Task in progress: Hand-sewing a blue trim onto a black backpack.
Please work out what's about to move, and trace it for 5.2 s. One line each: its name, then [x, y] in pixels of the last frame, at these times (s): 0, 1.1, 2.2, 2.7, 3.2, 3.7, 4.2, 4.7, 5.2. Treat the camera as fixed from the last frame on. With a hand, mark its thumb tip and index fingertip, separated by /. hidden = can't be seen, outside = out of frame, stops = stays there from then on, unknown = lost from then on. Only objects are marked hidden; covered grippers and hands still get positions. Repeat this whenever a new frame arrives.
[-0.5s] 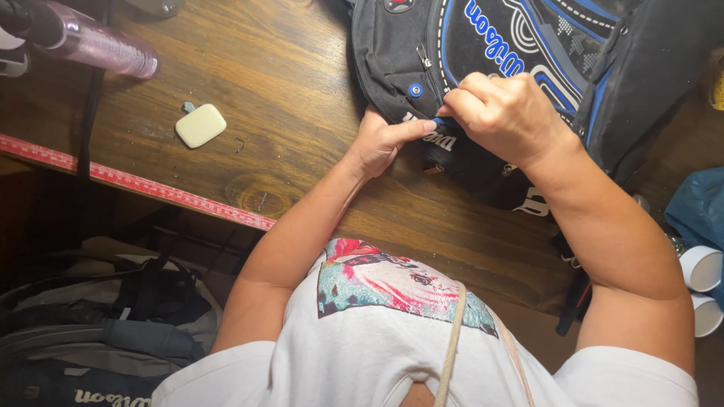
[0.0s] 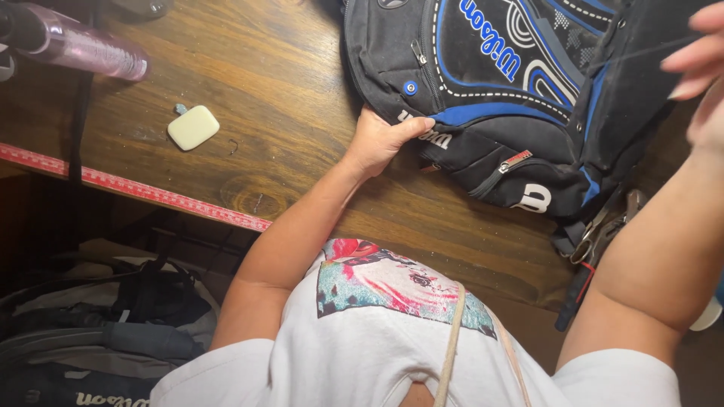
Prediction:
sewing needle with dark thread: [690, 41] [442, 110] [446, 108] [508, 63] [543, 4] [445, 110] stops
right hand: outside/[691, 20] [485, 93]/[453, 105] [491, 90]/[454, 102] [519, 35]/[521, 44] outside [487, 95]/[454, 107] [482, 95]/[456, 107] [480, 109]/[458, 114] [452, 107]/[456, 109]

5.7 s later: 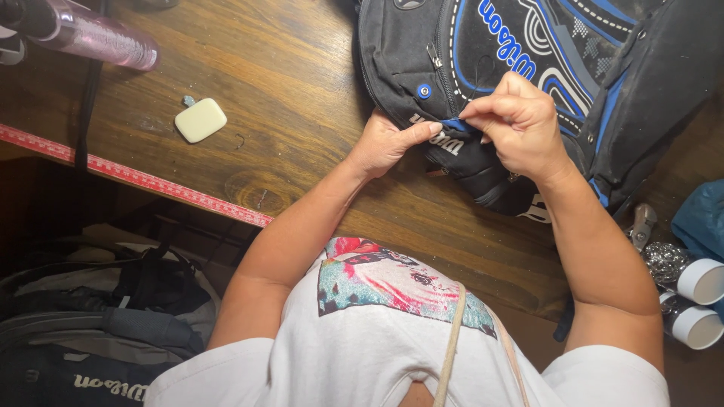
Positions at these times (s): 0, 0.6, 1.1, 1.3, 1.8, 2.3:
sewing needle with dark thread: [459, 118] [462, 119] [461, 119] [461, 121] [477, 118] [474, 119]
left hand: [439, 126]/[441, 97] [440, 126]/[444, 102] [442, 128]/[446, 104] [444, 122]/[447, 108] stops
right hand: [465, 112]/[464, 111] [463, 113]/[466, 112] [464, 116]/[466, 113] [460, 118]/[468, 116] [480, 110]/[478, 116] [502, 110]/[480, 123]

